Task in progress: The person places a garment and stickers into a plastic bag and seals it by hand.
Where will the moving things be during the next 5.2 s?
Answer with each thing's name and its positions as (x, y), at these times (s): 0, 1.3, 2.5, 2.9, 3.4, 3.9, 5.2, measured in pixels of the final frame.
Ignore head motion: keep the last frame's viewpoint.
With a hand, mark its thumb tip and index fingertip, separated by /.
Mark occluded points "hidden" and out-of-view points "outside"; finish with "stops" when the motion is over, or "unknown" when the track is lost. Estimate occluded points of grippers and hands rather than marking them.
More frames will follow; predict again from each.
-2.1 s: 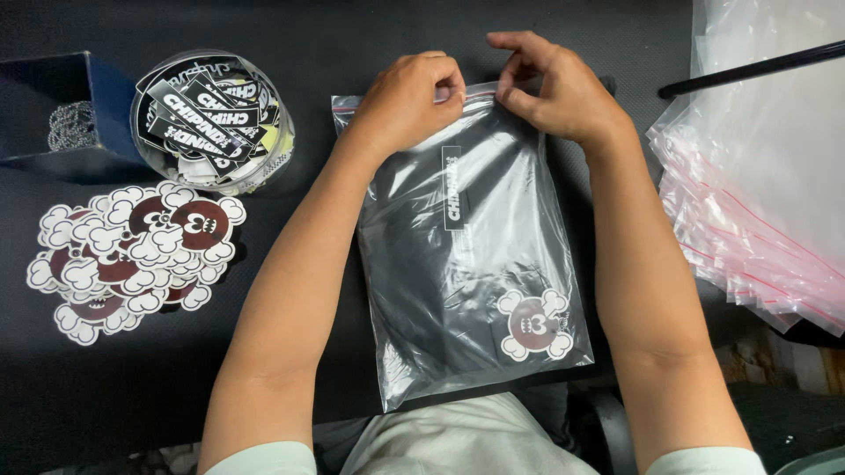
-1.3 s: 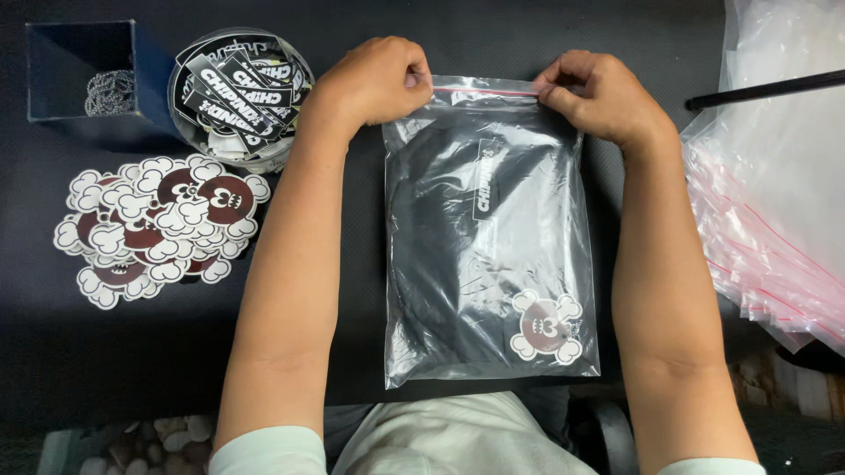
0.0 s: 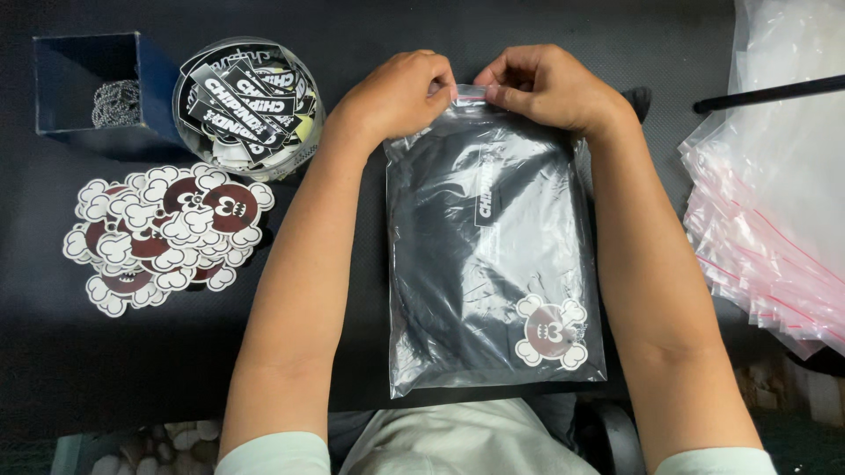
left hand: (448, 90)/(448, 100) (443, 85)/(429, 104) (444, 89)/(440, 101) (445, 90)/(440, 100) (444, 91)/(437, 103) (445, 91)/(440, 101) (439, 89)/(428, 99)
right hand: (489, 94)/(479, 90) (488, 97)/(481, 89) (487, 95)/(479, 89) (488, 94)/(480, 88) (488, 95)/(478, 84) (479, 95)/(468, 83) (483, 93)/(470, 74)

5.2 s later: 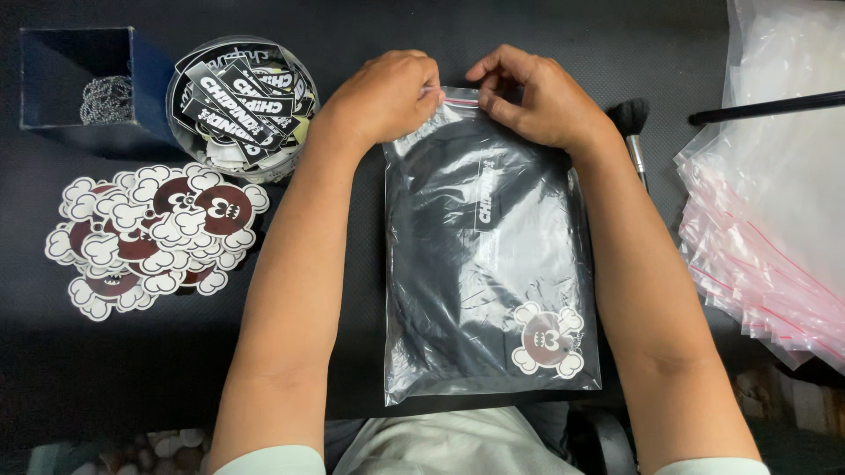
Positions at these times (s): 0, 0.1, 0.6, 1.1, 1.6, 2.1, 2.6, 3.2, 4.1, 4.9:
left hand: (439, 94)/(428, 105) (440, 93)/(429, 100) (419, 97)/(426, 104) (406, 90)/(423, 82) (457, 99)/(454, 101) (457, 100)/(453, 106) (463, 105)/(459, 99) (462, 101)/(462, 107) stops
right hand: (483, 100)/(471, 81) (484, 99)/(472, 80) (486, 101)/(472, 81) (483, 99)/(471, 81) (484, 101)/(474, 78) (482, 102)/(475, 79) (481, 100)/(478, 80) (492, 107)/(481, 80) (505, 103)/(492, 77) (502, 103)/(495, 81)

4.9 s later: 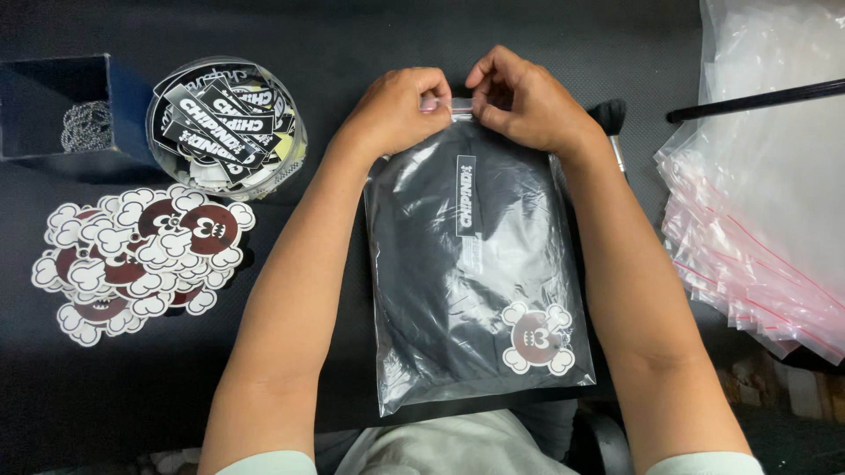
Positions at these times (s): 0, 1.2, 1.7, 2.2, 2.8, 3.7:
clear zip bag containing black garment and stickers: (473, 251) (473, 248) (474, 247) (474, 248) (474, 253) (483, 290)
black brush with silver ferrule: (618, 152) (618, 152) (618, 152) (618, 152) (618, 152) (647, 247)
left hand: (440, 114)/(443, 114) (443, 111)/(447, 116) (449, 112)/(447, 116) (447, 111)/(445, 113) (405, 109)/(409, 118) (520, 258)/(520, 201)
right hand: (481, 110)/(472, 88) (468, 112)/(452, 80) (477, 106)/(461, 79) (497, 105)/(482, 85) (499, 108)/(485, 81) (618, 183)/(619, 154)

